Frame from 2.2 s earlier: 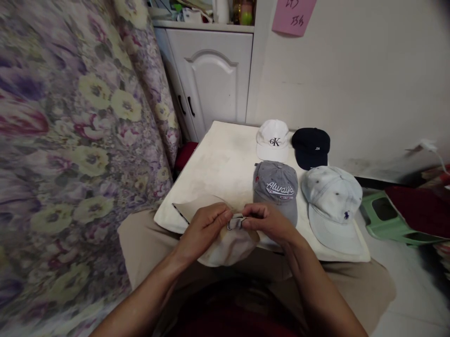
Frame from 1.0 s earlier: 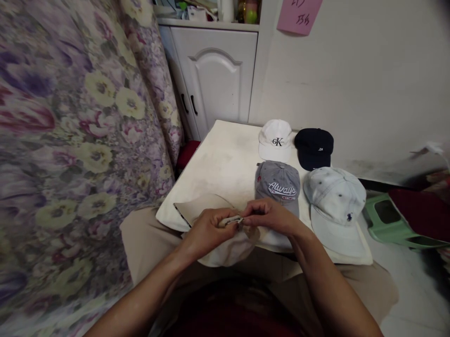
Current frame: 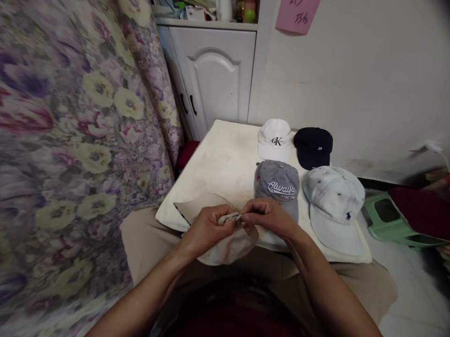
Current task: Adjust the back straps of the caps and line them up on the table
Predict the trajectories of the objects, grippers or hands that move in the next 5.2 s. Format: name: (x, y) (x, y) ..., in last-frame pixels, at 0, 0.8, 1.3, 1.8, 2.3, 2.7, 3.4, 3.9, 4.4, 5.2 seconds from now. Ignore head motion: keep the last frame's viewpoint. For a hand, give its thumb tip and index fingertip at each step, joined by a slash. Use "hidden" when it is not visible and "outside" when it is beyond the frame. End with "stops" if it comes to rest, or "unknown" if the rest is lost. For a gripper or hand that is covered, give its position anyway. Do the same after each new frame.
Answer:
beige baseball cap: (222, 238) (222, 237) (223, 237) (223, 237) (223, 238) (223, 238) (220, 240) (215, 241) (202, 258) (211, 256)
left hand: (240, 222)/(238, 227) (236, 224)/(236, 229) (240, 224)/(240, 229) (242, 227)/(245, 233) (245, 228)/(248, 233) (234, 221)/(228, 232) (239, 227)/(244, 235) (231, 232)/(224, 241) (190, 229)/(193, 235) (190, 209)/(204, 200)
right hand: (241, 219)/(241, 221) (242, 221)/(240, 221) (244, 227)/(237, 224) (244, 227)/(243, 224) (243, 227)/(241, 223) (241, 226)/(244, 224) (239, 224)/(241, 226) (242, 225)/(242, 218) (235, 239)/(243, 226) (241, 201)/(237, 204)

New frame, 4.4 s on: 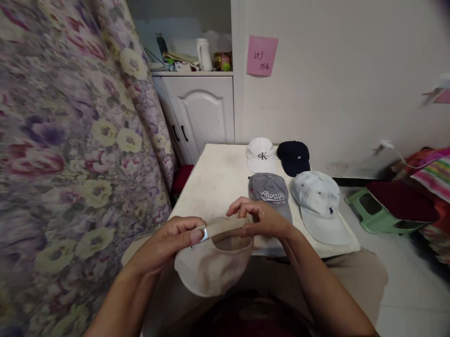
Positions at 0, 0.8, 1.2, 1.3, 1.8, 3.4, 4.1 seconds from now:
beige baseball cap: (214, 258) (221, 257) (221, 244) (220, 238) (214, 229) (212, 218) (212, 217)
left hand: (202, 234)/(204, 242) (199, 220)/(210, 213) (201, 207)/(208, 200) (201, 203)/(206, 195) (198, 197)/(199, 193) (195, 191)/(200, 186) (185, 208)/(188, 207)
right hand: (238, 238)/(244, 229) (240, 208)/(237, 212) (239, 204)/(229, 200) (236, 199)/(224, 192) (235, 203)/(228, 202) (227, 185)/(223, 186) (235, 201)/(236, 205)

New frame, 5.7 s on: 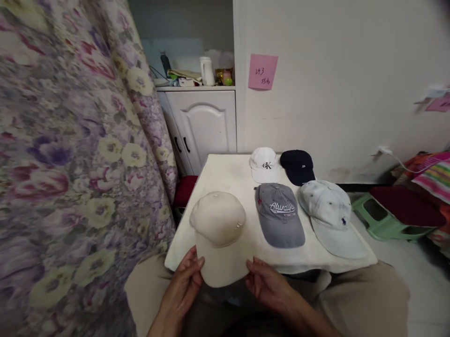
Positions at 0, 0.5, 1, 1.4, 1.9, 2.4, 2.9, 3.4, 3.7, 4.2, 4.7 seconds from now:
beige baseball cap: (221, 237) (228, 173) (231, 174) (233, 178) stops
left hand: (206, 259)/(199, 245) (213, 183)/(213, 180) (219, 185)/(218, 180) (217, 183)/(218, 183) unknown
right hand: (248, 263)/(248, 259) (236, 194)/(238, 193) (238, 190)/(240, 192) (241, 191)/(240, 192) (241, 198)/(248, 196) (238, 208)/(243, 204) (243, 244)/(237, 238) (270, 262)/(264, 259) (270, 259)/(266, 260) stops

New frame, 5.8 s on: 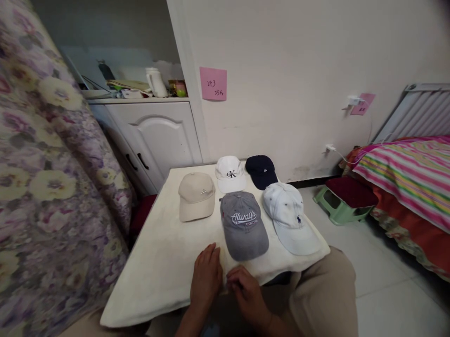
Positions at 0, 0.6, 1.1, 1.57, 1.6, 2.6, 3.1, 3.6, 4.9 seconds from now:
left hand: (214, 264)/(220, 250) (215, 263)/(220, 249) (215, 264)/(219, 250) (216, 264)/(219, 252) (217, 265)/(220, 252) (224, 218)/(200, 190) (226, 216)/(204, 189) (225, 216)/(208, 192) (188, 225)/(184, 216)
right hand: (233, 282)/(228, 288) (234, 282)/(228, 287) (234, 282)/(229, 288) (234, 285)/(228, 282) (234, 285)/(228, 277) (269, 209)/(283, 179) (269, 206)/(284, 177) (270, 207)/(277, 181) (213, 283)/(211, 282)

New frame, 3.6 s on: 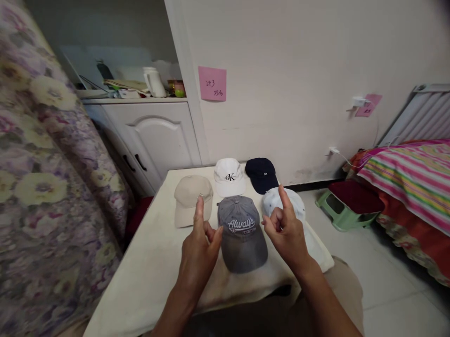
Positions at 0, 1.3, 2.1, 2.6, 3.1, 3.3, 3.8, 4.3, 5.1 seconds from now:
beige baseball cap: (193, 199) (185, 203) (209, 307) (208, 328) outside outside (179, 303) (198, 336) outside
left hand: (219, 226)/(201, 199) (182, 232)/(178, 222) unknown
right hand: (268, 218)/(276, 189) (206, 297)/(204, 297) (258, 263)/(252, 248) (255, 281)/(252, 278) (260, 298)/(259, 300) (257, 299)/(257, 302) (225, 240)/(223, 243) (246, 276)/(235, 264) (213, 308)/(208, 293)

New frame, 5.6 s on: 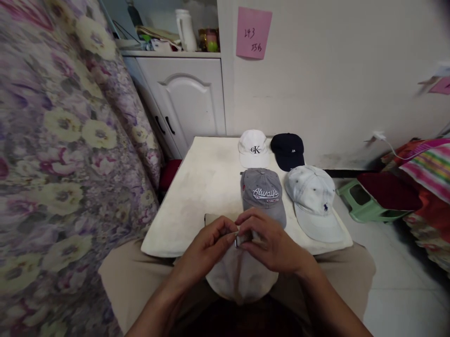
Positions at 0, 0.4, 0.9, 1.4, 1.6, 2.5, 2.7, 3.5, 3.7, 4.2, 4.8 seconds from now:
left hand: (237, 234)/(238, 236) (236, 234)/(239, 234) (236, 234)/(237, 237) (237, 236)/(237, 240) (238, 235)/(237, 240) (238, 244)/(235, 239) (236, 241)/(233, 238) (236, 238)/(234, 233) (234, 242)/(233, 237) (237, 244)/(239, 253) (229, 239)/(229, 249)
right hand: (244, 247)/(241, 240) (240, 247)/(244, 243) (241, 248)/(244, 244) (238, 252)/(243, 249) (247, 251)/(249, 244) (243, 251)/(246, 245) (245, 252)/(242, 251) (251, 248)/(248, 225) (246, 247)/(242, 238) (240, 247)/(241, 248) (265, 217)/(264, 217)

